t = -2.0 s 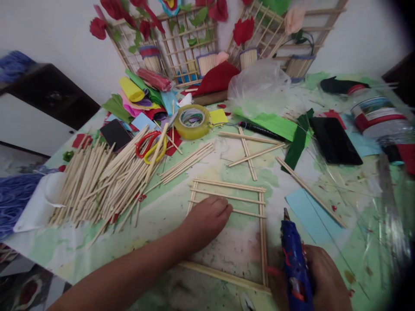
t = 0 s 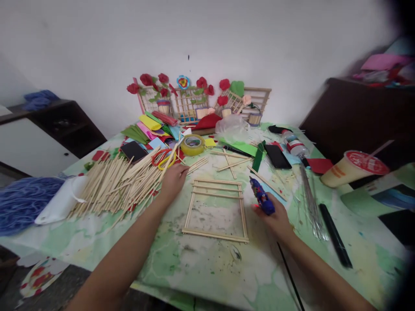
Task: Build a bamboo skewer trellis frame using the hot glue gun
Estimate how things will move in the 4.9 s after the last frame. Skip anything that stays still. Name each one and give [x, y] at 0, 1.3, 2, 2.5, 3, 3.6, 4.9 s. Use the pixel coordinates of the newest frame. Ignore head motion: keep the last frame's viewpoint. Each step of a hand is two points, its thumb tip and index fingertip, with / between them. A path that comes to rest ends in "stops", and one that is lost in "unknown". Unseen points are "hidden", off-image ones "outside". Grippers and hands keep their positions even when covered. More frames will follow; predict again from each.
blue hot glue gun: [262, 197] [265, 195] [265, 196] [260, 218] [247, 234] [244, 234] [241, 226]
bamboo skewer: hidden hidden [191, 165] [209, 182] [212, 185] stops
left hand: [189, 170]/[192, 170] [183, 171]/[184, 174] [187, 171]/[188, 172] [212, 186]/[209, 190] [215, 189]/[215, 188] [218, 193]/[215, 192] [217, 193]/[215, 192]
right hand: [251, 204]/[259, 205] [254, 198]/[254, 198] [253, 200]/[255, 201] [252, 228]/[248, 217] [251, 257]/[241, 237] [245, 257]/[242, 241] [240, 242]/[244, 235]

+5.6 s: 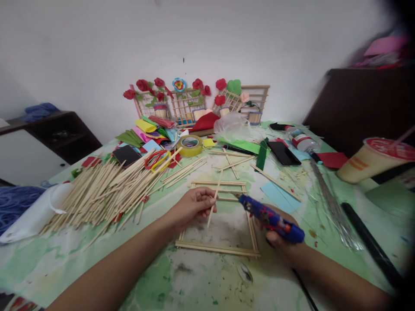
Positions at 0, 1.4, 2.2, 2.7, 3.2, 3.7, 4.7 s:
blue hot glue gun: [271, 219] [282, 197] [287, 192] stops
bamboo skewer: [215, 199] [223, 212] [220, 200] [228, 211] [218, 206] [218, 206] [218, 209]
left hand: [218, 199]/[216, 198] [225, 219]/[222, 216] [218, 210]/[216, 209] [207, 209]/[208, 212] [195, 206]/[202, 204] [199, 205]/[206, 203] [201, 207]/[204, 209]
right hand: [267, 234]/[265, 232] [280, 203]/[278, 216] [284, 196]/[278, 209] [285, 190]/[279, 204] [287, 189]/[279, 203] [288, 190]/[278, 203] [291, 193]/[277, 205]

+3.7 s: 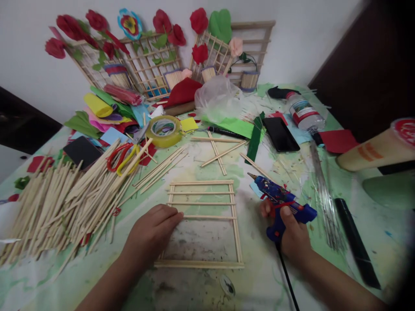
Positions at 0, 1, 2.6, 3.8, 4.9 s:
blue hot glue gun: [284, 200] [283, 202] hidden [225, 282] [268, 223]
left hand: [177, 221]/[185, 217] [181, 221]/[185, 220] [156, 213]/[159, 212] [167, 212]/[167, 213] [171, 215]/[174, 216]

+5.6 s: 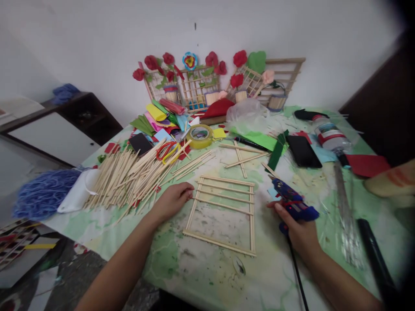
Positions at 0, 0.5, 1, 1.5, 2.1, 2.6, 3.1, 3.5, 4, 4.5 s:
blue hot glue gun: [292, 202] [274, 207] [274, 207] [273, 206] [267, 207] [268, 205] [268, 204] [267, 205] [265, 204] [273, 203]
bamboo skewer: [223, 206] [224, 206] [224, 207] [222, 204] [223, 204] [222, 204] [222, 204] [222, 204] [231, 186] [231, 186]
left hand: [190, 191]/[193, 192] [193, 195]/[194, 195] [194, 196]/[197, 194] [194, 195]/[195, 192] [193, 192]/[195, 191] [196, 200]/[194, 196] [195, 201]/[194, 196] [195, 202]/[194, 196] [195, 203]/[191, 198] [197, 204]/[194, 206]
right hand: [275, 204]/[273, 206] [263, 213]/[260, 211] [262, 213]/[259, 211] [262, 215]/[261, 212] [260, 218]/[258, 215] [260, 215]/[259, 213] [260, 214]/[258, 211] [260, 215]/[258, 213] [256, 212]/[260, 213] [260, 211]/[263, 211]

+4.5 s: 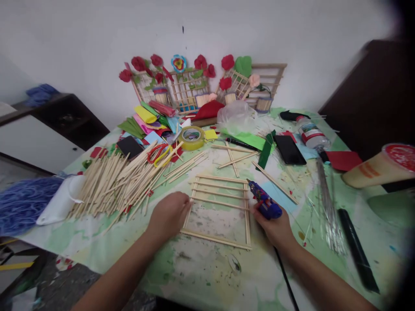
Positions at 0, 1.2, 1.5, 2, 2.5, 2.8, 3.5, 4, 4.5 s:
blue hot glue gun: [265, 200] [279, 200] [280, 200] [280, 199] [279, 201] [281, 209] [274, 207] stops
bamboo skewer trellis frame: [218, 210] [220, 197] [226, 190] stops
bamboo skewer: hidden hidden hidden hidden [188, 162] [213, 193] [222, 211] stops
left hand: [192, 206]/[189, 209] [212, 224]/[212, 224] [221, 213]/[221, 216] [193, 172]/[194, 175] [188, 164]/[188, 166] [221, 188]/[221, 188] [233, 200]/[235, 205] stops
right hand: [253, 208]/[256, 209] [264, 205]/[266, 206] [264, 205]/[267, 205] [264, 204]/[266, 206] [263, 204]/[264, 206] [272, 217]/[265, 212] [269, 212]/[265, 216] [269, 211]/[267, 219] [270, 210]/[269, 221]

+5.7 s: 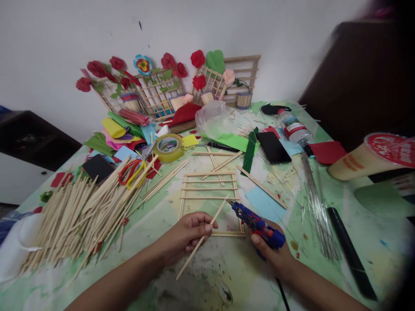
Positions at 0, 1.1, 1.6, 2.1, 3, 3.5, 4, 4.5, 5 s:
blue hot glue gun: [257, 225] [243, 259] [242, 258] [249, 247] [260, 230] [257, 228] [260, 224] [269, 214] [274, 211]
bamboo skewer: [202, 238] [196, 209] [195, 209] [196, 209] [206, 235] [207, 241] [207, 243] [205, 242] [208, 213]
left hand: [215, 226]/[216, 229] [197, 197]/[197, 199] [196, 196]/[196, 198] [198, 198]/[198, 200] [214, 221]/[212, 225] [217, 229]/[214, 232] [218, 231]/[216, 234] [214, 231]/[212, 232] [204, 215]/[204, 216]
right hand: [250, 234]/[250, 237] [248, 288]/[241, 269] [245, 283]/[242, 270] unknown

